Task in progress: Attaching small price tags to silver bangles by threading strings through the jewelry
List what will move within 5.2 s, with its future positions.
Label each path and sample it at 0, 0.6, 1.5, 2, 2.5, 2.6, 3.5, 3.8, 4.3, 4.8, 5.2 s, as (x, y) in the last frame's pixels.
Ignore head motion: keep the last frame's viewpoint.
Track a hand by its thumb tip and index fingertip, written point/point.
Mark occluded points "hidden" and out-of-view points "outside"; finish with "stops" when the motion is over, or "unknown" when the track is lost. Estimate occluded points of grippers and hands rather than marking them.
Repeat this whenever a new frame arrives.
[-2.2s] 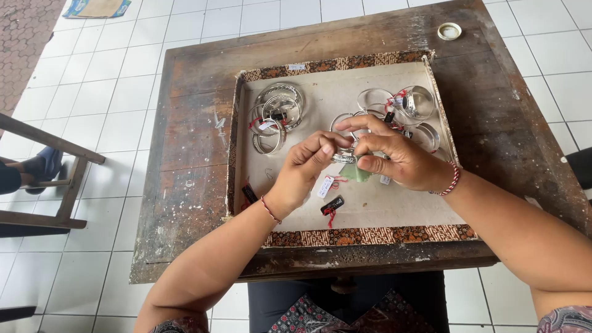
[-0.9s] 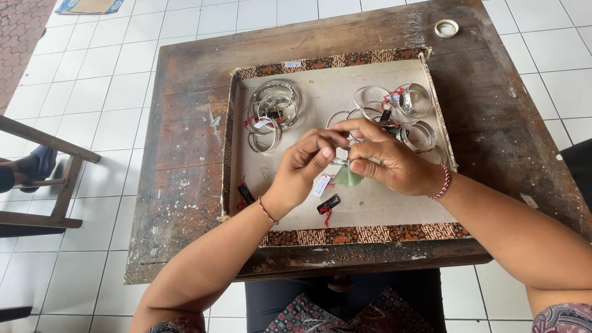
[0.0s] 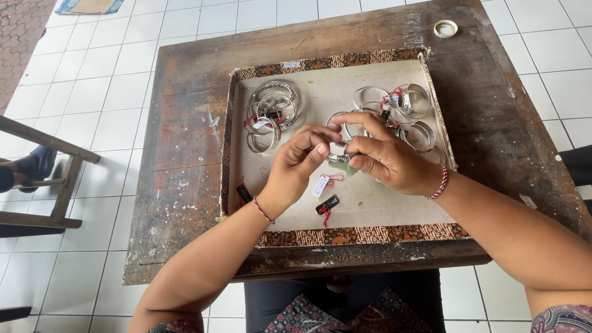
small green cloth: (344, 166) (348, 175) (347, 170) (346, 175) (349, 179) (349, 178) (350, 176) (347, 176) (350, 176) (348, 171) (345, 169)
left hand: (327, 145)/(326, 157) (342, 156)/(340, 163) (335, 152)/(340, 157) (334, 151)/(330, 163) (344, 159)/(338, 168) (342, 157)/(337, 167) (336, 152)/(334, 165) (341, 155)/(338, 165) (340, 154)/(338, 164) (328, 147)/(329, 162) (319, 138)/(325, 154)
right hand: (350, 161)/(353, 166) (343, 169)/(354, 172) (347, 166)/(355, 164) (348, 170)/(354, 172) (343, 171)/(351, 173) (342, 169)/(353, 172) (346, 166)/(355, 174) (341, 169)/(352, 167) (343, 167)/(356, 173) (348, 161)/(358, 173) (348, 159)/(357, 168)

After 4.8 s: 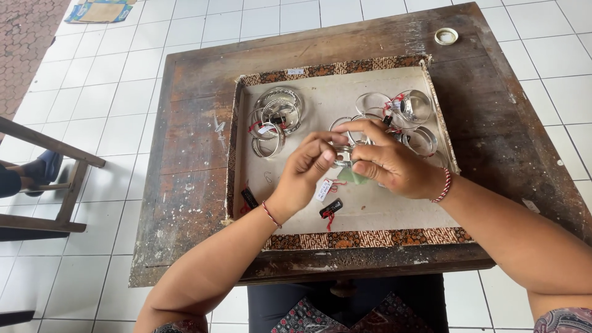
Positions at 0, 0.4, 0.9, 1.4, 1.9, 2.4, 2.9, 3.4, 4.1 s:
left hand: (332, 151)/(332, 166) (323, 142)/(329, 158) (343, 159)/(344, 167) (344, 163)/(340, 171) (340, 157)/(338, 167) (343, 157)/(340, 167) (340, 155)/(339, 166) (333, 152)/(332, 164) (342, 159)/(340, 167)
right hand: (352, 165)/(361, 177) (352, 164)/(361, 172) (344, 171)/(353, 173) (344, 175)/(353, 176) (349, 170)/(357, 174) stops

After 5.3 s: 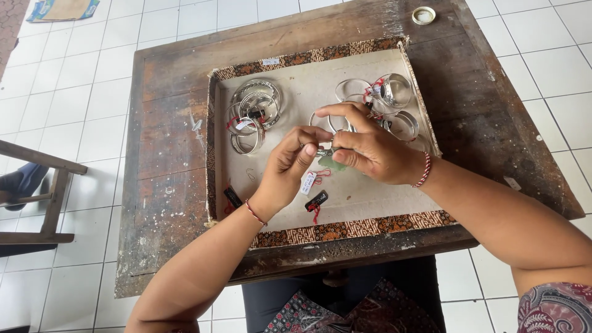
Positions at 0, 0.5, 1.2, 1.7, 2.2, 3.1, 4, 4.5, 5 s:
left hand: (313, 145)/(316, 155) (323, 151)/(320, 160) (313, 143)/(313, 155) (324, 149)/(322, 160) (318, 143)/(320, 157) (311, 139)/(315, 156) (303, 135)/(309, 151) (304, 139)/(307, 154) (318, 145)/(316, 151)

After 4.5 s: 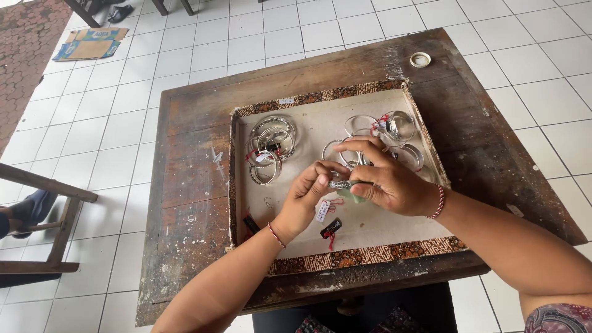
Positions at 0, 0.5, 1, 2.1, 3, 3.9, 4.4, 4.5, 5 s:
left hand: (325, 173)/(326, 186) (337, 178)/(335, 183) (340, 179)/(338, 189) (335, 174)/(334, 186) (344, 182)/(339, 192) (342, 183)/(338, 193) (339, 179)/(338, 191) (330, 173)/(334, 186) (324, 172)/(329, 186)

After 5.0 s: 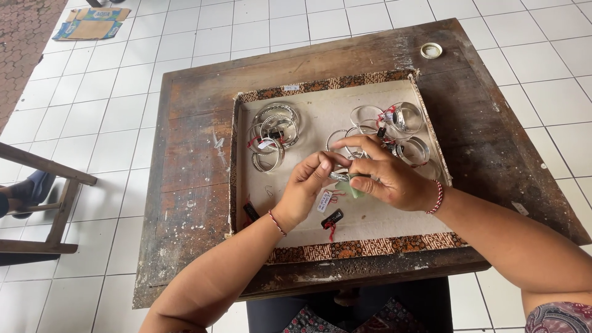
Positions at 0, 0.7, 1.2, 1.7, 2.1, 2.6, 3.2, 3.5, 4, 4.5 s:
left hand: (328, 161)/(333, 176) (335, 161)/(337, 174) (327, 157)/(330, 173) (327, 158)/(331, 172) (324, 154)/(328, 170) (344, 171)/(338, 148) (341, 170)/(343, 145) (340, 169)/(346, 142) (340, 170)/(352, 149) (345, 170)/(354, 147)

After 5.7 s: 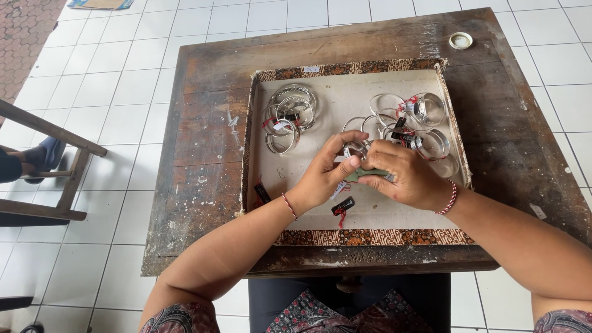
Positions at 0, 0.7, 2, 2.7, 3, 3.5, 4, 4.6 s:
left hand: (359, 157)/(364, 135) (352, 154)/(365, 134) (348, 147)/(360, 136) (357, 154)/(367, 144) (356, 152)/(364, 140) (355, 151)/(363, 135) (364, 163)/(369, 139) (353, 154)/(362, 135)
right hand: (359, 178)/(367, 174) (361, 176)/(372, 177) (358, 173)/(371, 175) (360, 177)/(378, 177) (361, 173)/(373, 170) (358, 180)/(372, 172) stops

